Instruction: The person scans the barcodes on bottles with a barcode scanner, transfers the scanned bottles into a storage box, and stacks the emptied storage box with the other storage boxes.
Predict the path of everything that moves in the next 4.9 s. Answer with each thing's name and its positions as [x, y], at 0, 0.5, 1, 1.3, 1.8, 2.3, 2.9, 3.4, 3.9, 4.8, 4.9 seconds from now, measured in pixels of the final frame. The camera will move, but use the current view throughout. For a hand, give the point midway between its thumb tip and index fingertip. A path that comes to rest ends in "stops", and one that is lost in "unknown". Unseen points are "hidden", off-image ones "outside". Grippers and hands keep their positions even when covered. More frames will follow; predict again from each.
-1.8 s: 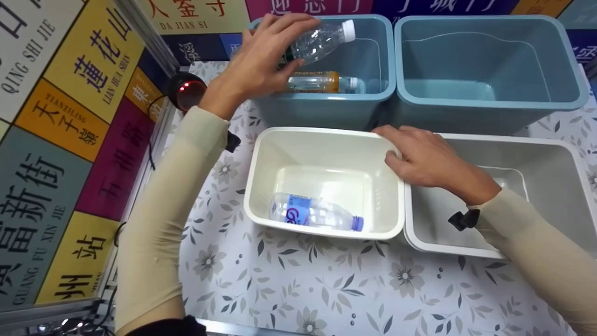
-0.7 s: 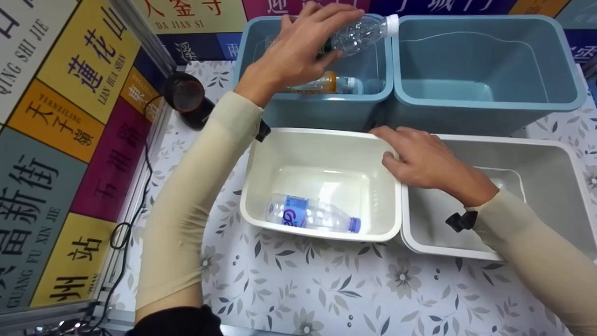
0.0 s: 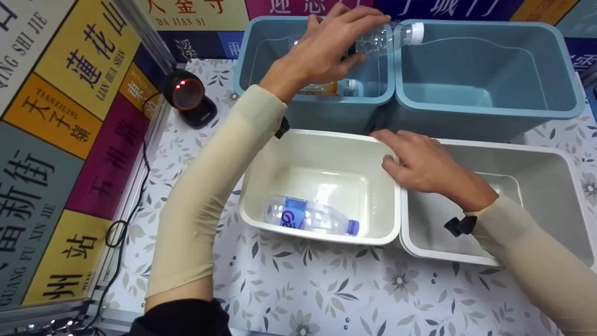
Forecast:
clear bottle with green label and white cap: [359, 41] [383, 38] [401, 35] [419, 31] [444, 32] [460, 40] [471, 48] [474, 50] [469, 84] [446, 94] [446, 94]
left hand: [381, 36] [405, 30] [427, 27] [445, 23] [473, 24] [489, 31] [508, 40] [511, 40] [509, 33] [493, 41] [487, 43]

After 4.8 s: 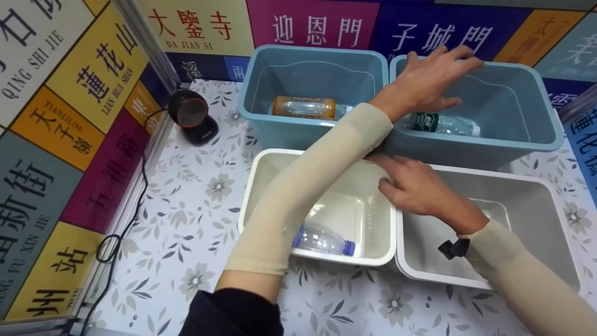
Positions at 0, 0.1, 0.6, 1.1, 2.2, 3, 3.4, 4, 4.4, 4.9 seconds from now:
left hand: [478, 79] [473, 80] [446, 90] [416, 129] [388, 167] [374, 192] [362, 201] [347, 219] [342, 229] [330, 233]

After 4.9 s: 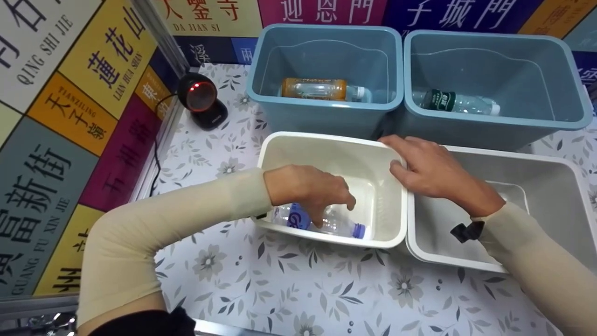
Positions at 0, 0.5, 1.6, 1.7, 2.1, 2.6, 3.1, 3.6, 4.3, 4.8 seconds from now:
clear bottle with blue label and blue cap: [316, 220] [316, 221] [335, 188] [335, 185] [340, 176] [342, 167] [337, 162] [328, 159] [319, 148] [313, 141]
left hand: [341, 215] [341, 222] [357, 187] [358, 184] [365, 176] [368, 166] [364, 159] [357, 151] [345, 135] [338, 131]

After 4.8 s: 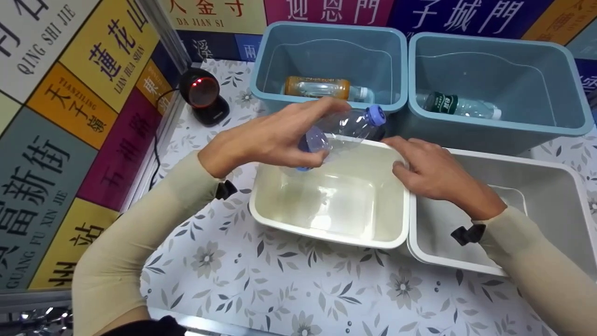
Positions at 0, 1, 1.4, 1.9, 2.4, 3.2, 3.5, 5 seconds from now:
clear bottle with blue label and blue cap: [319, 140] [312, 133] [306, 132] [299, 125] [289, 113] [278, 107] [265, 102] [229, 94]
left hand: [343, 130] [335, 120] [329, 118] [319, 109] [309, 95] [294, 90] [277, 84] [237, 77]

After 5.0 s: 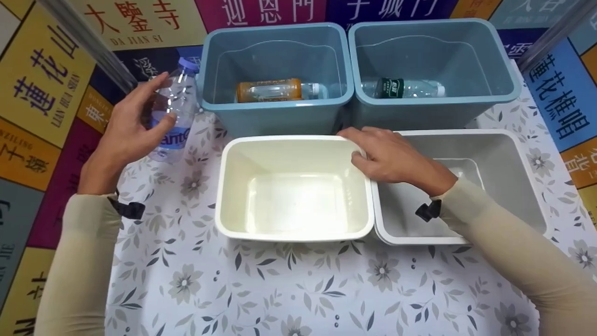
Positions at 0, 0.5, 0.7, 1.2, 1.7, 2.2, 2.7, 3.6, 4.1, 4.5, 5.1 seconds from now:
clear bottle with blue label and blue cap: [173, 112] [171, 108] [170, 109] [169, 107] [163, 105] [161, 103] [163, 109] [164, 112] [158, 100] [160, 94] [171, 79]
left hand: [178, 93] [175, 93] [174, 93] [170, 91] [163, 90] [158, 88] [164, 92] [163, 95] [158, 83] [163, 76] [184, 59]

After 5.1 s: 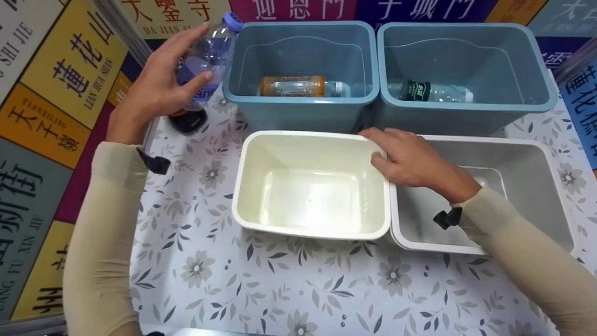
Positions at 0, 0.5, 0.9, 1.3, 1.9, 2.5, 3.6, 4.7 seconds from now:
clear bottle with blue label and blue cap: [201, 68] [232, 51] [269, 37] [316, 30] [387, 31] [432, 40] [466, 68] [453, 86]
left hand: [215, 50] [250, 38] [286, 29] [335, 24] [411, 23] [454, 31] [487, 60] [476, 78]
right hand: [370, 143] [370, 143] [369, 143] [370, 143] [370, 142] [370, 142] [370, 141] [382, 151]

